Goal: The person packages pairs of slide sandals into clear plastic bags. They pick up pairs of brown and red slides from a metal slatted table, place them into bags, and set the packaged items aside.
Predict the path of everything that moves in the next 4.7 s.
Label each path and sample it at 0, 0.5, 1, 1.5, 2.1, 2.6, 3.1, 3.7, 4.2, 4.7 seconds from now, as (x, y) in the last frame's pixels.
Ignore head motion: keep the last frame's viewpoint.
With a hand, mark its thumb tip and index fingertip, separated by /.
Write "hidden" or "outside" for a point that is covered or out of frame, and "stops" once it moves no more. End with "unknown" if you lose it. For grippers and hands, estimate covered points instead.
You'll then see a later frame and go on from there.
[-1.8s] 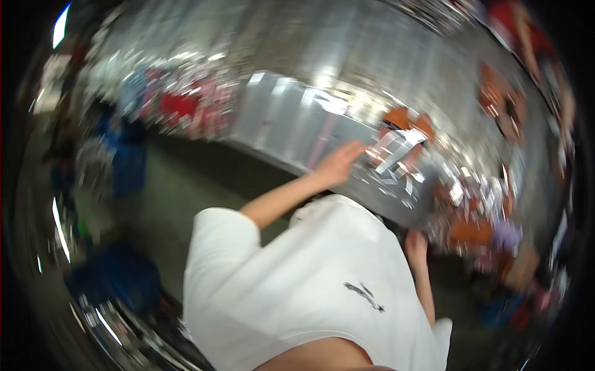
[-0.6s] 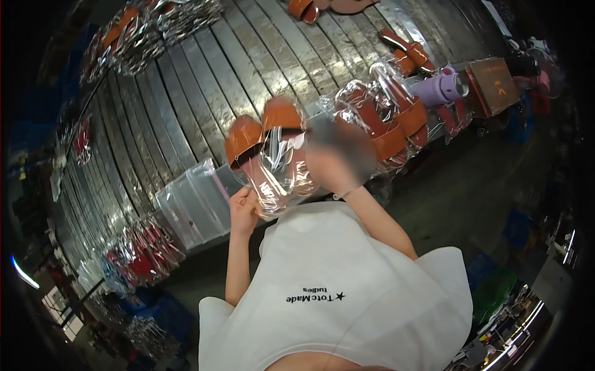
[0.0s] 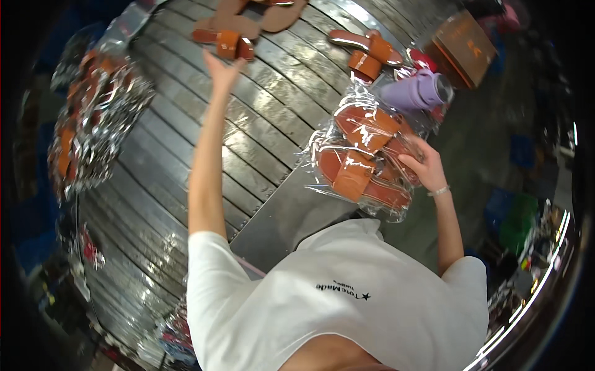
brown slide sandal: (224, 43) (202, 144) (261, 241) (241, 263) (246, 281) (207, 247) (238, 222) (234, 224) (234, 228) (224, 212)
brown slide sandal: hidden (277, 178) (294, 207) (239, 238) (236, 265) (216, 193) (254, 185) (250, 196) (253, 203) (278, 188)
clear plastic bag: (222, 271) (222, 271) (222, 271) (223, 272) (226, 275) (219, 211) (256, 201) (258, 207) (257, 218) (254, 212)
left hand: (240, 58)/(205, 46) (204, 160)/(181, 139) (251, 237)/(238, 240) (216, 273)/(216, 264) (223, 296)/(221, 291) (300, 263)/(273, 245) (271, 237)/(267, 229) (268, 252)/(274, 245) (264, 264)/(259, 256) (233, 251)/(243, 250)
right hand: (402, 153)/(406, 138) (313, 236)/(327, 176) (301, 217)/(304, 214) (260, 253)/(257, 238) (251, 272)/(252, 257) (238, 237)/(247, 232) (280, 210)/(269, 202) (272, 256)/(273, 253) (340, 208)/(326, 205) (302, 206)/(299, 211)

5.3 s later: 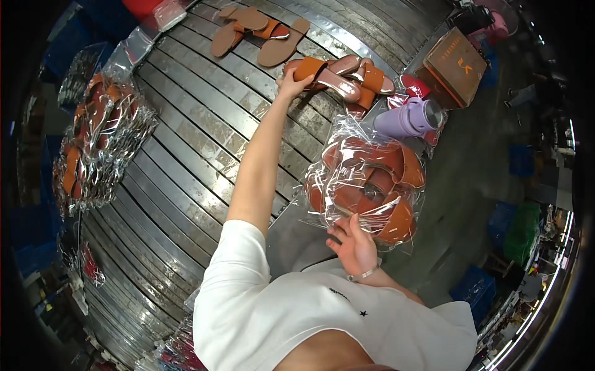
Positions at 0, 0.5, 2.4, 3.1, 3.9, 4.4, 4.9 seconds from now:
clear plastic bag: (364, 185) (377, 190) (377, 190) (377, 190) (377, 190) (377, 190) hidden
brown slide sandal: (321, 77) (227, 240) (212, 292) (251, 264) (237, 259) (257, 268) (351, 203)
brown slide sandal: hidden hidden (195, 264) (266, 234) (256, 235) (294, 219) (384, 163)
clear plastic bag: (223, 299) (223, 299) (193, 278) (271, 247) (259, 261) (278, 254) (366, 184)
left hand: (306, 75)/(292, 67) (232, 226)/(224, 220) (246, 304)/(234, 302) (286, 265)/(280, 258) (268, 290)/(265, 285) (277, 282)/(282, 277) (378, 240)/(377, 236)
right hand: (357, 216)/(342, 222) (298, 238)/(306, 205) (231, 272)/(231, 263) (289, 244)/(279, 228) (343, 238)/(329, 236) (334, 234)/(331, 237) (421, 142)/(426, 120)

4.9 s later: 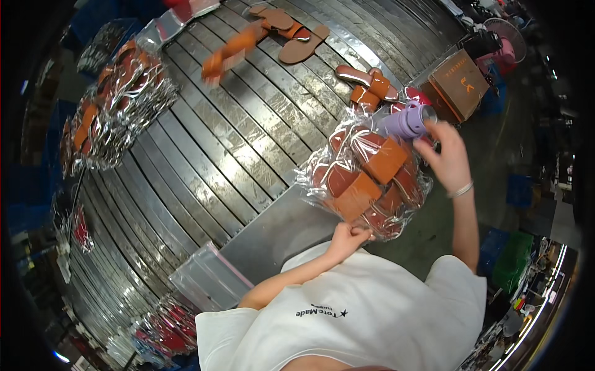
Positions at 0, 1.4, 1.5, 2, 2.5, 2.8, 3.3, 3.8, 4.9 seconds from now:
clear plastic bag: (364, 176) (370, 196) stops
brown slide sandal: hidden (257, 255) (254, 257) (258, 262) (221, 287) (200, 270) (203, 236) (246, 228) (241, 234)
brown slide sandal: hidden (267, 208) (265, 216) (240, 241) (206, 262) (193, 237) (219, 204) (266, 207) (268, 208)
clear plastic bag: (212, 278) (212, 278) (212, 278) (214, 279) (203, 295) (183, 255) (221, 228) (265, 226) (258, 228)
left hand: (370, 232)/(369, 230) (249, 255)/(249, 251) (246, 256)/(246, 253) (215, 271)/(210, 268) (232, 294)/(227, 290) (223, 280)/(212, 271) (252, 279)/(258, 270) (274, 250)/(274, 242) (248, 258)/(249, 256)
right hand: (417, 140)/(423, 120) (294, 220)/(291, 200) (283, 234)/(281, 218) (265, 256)/(262, 232) (235, 276)/(234, 258) (222, 264)/(225, 251) (231, 239)/(242, 227) (279, 232)/(281, 206) (294, 216)/(296, 216)

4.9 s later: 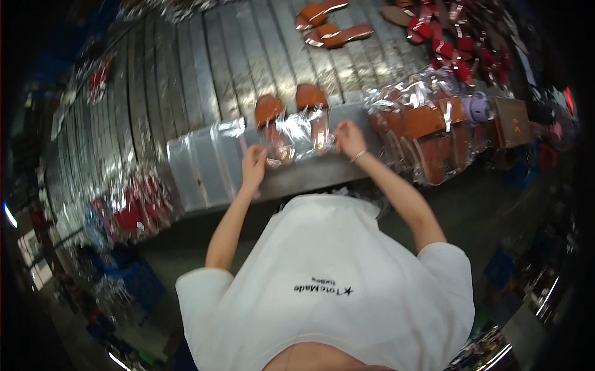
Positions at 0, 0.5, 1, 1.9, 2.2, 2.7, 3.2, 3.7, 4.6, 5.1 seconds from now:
brown slide sandal: (273, 126) (442, 138) hidden hidden hidden hidden hidden hidden hidden hidden
brown slide sandal: (314, 114) (458, 84) hidden hidden hidden hidden hidden hidden hidden hidden
clear plastic bag: (295, 128) (451, 109) (444, 128) stops
brown slide sandal: (337, 36) (337, 36) (340, 45) (249, 162) (248, 148) (246, 196) (222, 131) (251, 82) (286, 68) (287, 121)
brown slide sandal: (320, 13) (320, 13) (320, 13) (285, 117) (277, 104) (245, 164) (238, 93) (280, 36) (335, 40) (316, 105)
clear plastic bag: (208, 165) (208, 165) (208, 165) (208, 165) (209, 171) (213, 154) (219, 90) (235, 35) (307, 69) (308, 125)
left hand: (265, 155)/(268, 154) (289, 21)/(282, 10) (334, 36)/(344, 47) (235, 156)/(221, 148) (216, 155)/(213, 150) (210, 169)/(209, 160) (261, 143)/(254, 129) (262, 113)/(254, 92) (290, 160)/(293, 148) (302, 148)/(301, 143)
right hand: (334, 134)/(334, 137) (405, 121)/(400, 114) (398, 131)/(387, 126) (293, 155)/(295, 152) (271, 142)/(274, 129) (255, 173)/(261, 159) (261, 125)/(278, 116) (300, 79)/(304, 77) (320, 80)/(326, 82) (322, 135)/(330, 111)

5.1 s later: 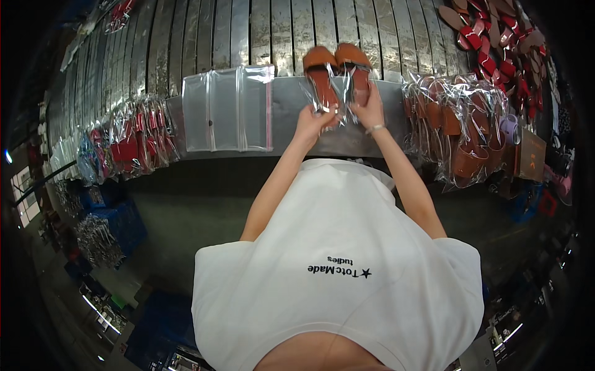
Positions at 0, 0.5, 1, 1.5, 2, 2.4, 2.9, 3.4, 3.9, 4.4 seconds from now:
brown slide sandal: (322, 79) (311, 70) (311, 70) (312, 88) (468, 142) hidden hidden hidden hidden hidden
brown slide sandal: (355, 72) (348, 68) (348, 68) (351, 92) (496, 140) hidden hidden hidden hidden hidden
clear plastic bag: (338, 91) (331, 88) (327, 90) (323, 101) (470, 148) (483, 138) stops
brown slide sandal: hidden hidden hidden (334, 14) (334, 14) (320, 19) (382, 111) (319, 110) (296, 116) (267, 137)
brown slide sandal: hidden hidden hidden (361, 13) (361, 13) (361, 13) (354, 57) (357, 100) (298, 93) (266, 108)
left hand: (330, 111)/(329, 105) (297, 120)/(307, 123) (288, 125)/(298, 127) (292, 109)/(294, 112) (413, 81)/(410, 77) (344, 12)/(324, 15) (349, 89)/(351, 61) (313, 101)/(297, 90) (245, 98)/(240, 95) (250, 103)/(251, 95)
right hand: (352, 104)/(367, 82) (353, 158)/(359, 155) (383, 187)/(383, 184) (362, 109)/(358, 114) (495, 166)/(497, 180) (511, 154)/(518, 144) (355, 84)/(345, 73) (356, 113)/(355, 116) (310, 111)/(324, 100) (276, 124)/(289, 114)

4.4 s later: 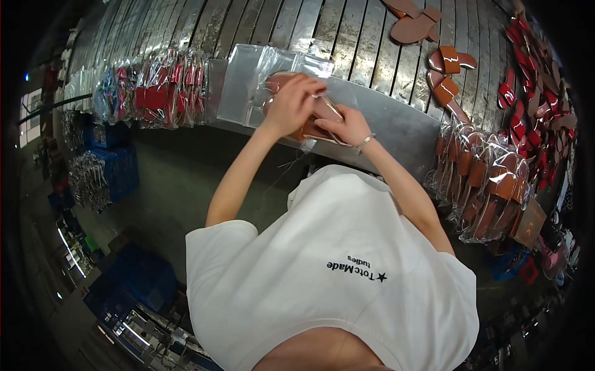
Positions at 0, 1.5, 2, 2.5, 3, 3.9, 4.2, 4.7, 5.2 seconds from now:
brown slide sandal: (307, 130) (357, 76) (357, 76) (354, 77) (527, 75) hidden hidden hidden hidden
brown slide sandal: (314, 102) (397, 83) (397, 83) (394, 87) (548, 164) hidden hidden hidden hidden
clear plastic bag: (288, 91) (374, 98) (369, 100) (364, 97) (515, 118) (501, 202) stops
brown slide sandal: (448, 96) (448, 96) (448, 96) (448, 96) (430, 87) (361, 61) (326, 101) (339, 123) (284, 118)
brown slide sandal: (452, 60) (452, 60) (452, 60) (452, 60) (422, 62) (353, 75) (368, 82) (345, 100) (290, 89)
clear plastic bag: hidden (264, 88) (264, 88) (264, 88) (264, 88) (264, 88) (264, 88) (274, 91) (290, 96)
left hand: (308, 93)/(311, 86) (336, 122)/(343, 129) (325, 126)/(332, 132) (328, 122)/(331, 119) (454, 27)/(447, 8) (357, 51)/(364, 35) (316, 86)/(298, 65) (295, 89)/(292, 85) (333, 118)/(339, 109)
right hand: (322, 121)/(334, 115) (349, 149)/(351, 143) (350, 156)/(353, 152) (398, 134)/(397, 130) (494, 157)/(490, 146) (399, 108)/(412, 97) (377, 118)/(370, 113) (360, 121)/(371, 115) (325, 123)/(330, 106)

